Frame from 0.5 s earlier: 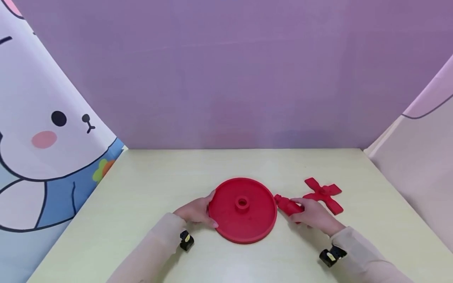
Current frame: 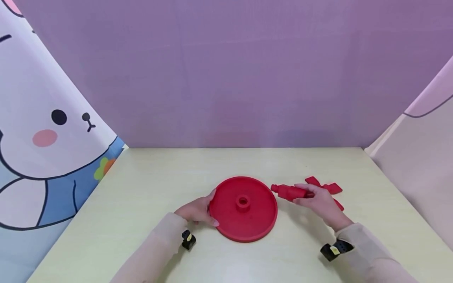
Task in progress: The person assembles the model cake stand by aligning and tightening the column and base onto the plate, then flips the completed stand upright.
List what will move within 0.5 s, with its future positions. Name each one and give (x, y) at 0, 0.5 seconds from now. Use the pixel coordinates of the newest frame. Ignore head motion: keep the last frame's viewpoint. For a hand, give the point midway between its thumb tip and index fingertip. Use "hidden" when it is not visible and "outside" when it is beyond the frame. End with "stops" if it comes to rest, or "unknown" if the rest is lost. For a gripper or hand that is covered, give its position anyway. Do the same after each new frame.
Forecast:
red cylindrical column: (290, 192) (270, 192)
right hand: (292, 194) (270, 192)

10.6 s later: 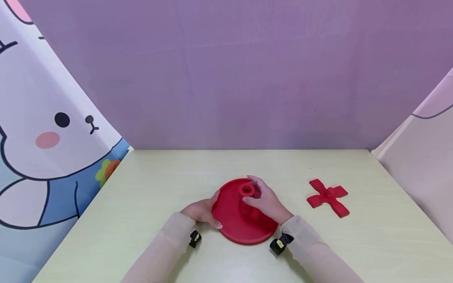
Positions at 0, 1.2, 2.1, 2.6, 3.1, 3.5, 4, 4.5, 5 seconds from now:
red four-legged cross base: (328, 197) (328, 197) (328, 197) (328, 197) (328, 197) (328, 197) (327, 198) (318, 195) (311, 191)
right hand: (244, 189) (247, 188) (313, 188) (330, 199) (333, 205) (333, 206) (333, 209) (327, 203) (316, 193)

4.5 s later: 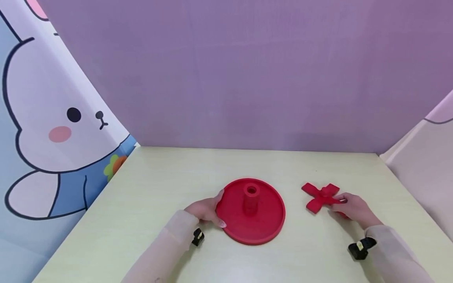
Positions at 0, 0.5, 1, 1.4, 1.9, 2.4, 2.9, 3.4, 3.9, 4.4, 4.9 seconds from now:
red four-legged cross base: (323, 197) (317, 193) (308, 185) (301, 181) (292, 179) (278, 180) (268, 179) (265, 178) (262, 179) (260, 180) (255, 183)
right hand: (332, 206) (321, 195) (317, 187) (310, 182) (301, 182) (288, 182) (276, 182) (272, 181) (270, 182) (268, 185) (262, 193)

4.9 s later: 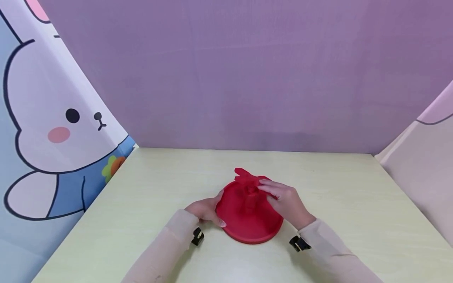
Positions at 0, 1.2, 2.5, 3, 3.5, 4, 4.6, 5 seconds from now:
right hand: (260, 192) (253, 197) (252, 192) (253, 186) (251, 191) (252, 188) (254, 191) (252, 194)

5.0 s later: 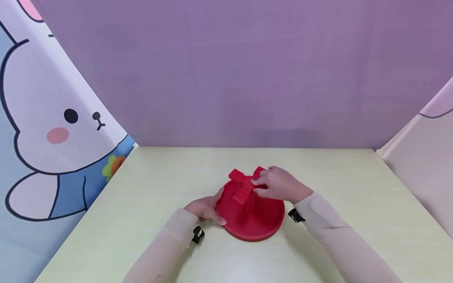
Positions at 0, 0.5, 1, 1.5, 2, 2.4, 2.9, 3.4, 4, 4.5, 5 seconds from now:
right hand: (253, 190) (257, 185) (255, 188) (256, 186) (261, 186) (259, 191) (264, 183) (266, 180) (262, 178) (261, 183) (261, 185)

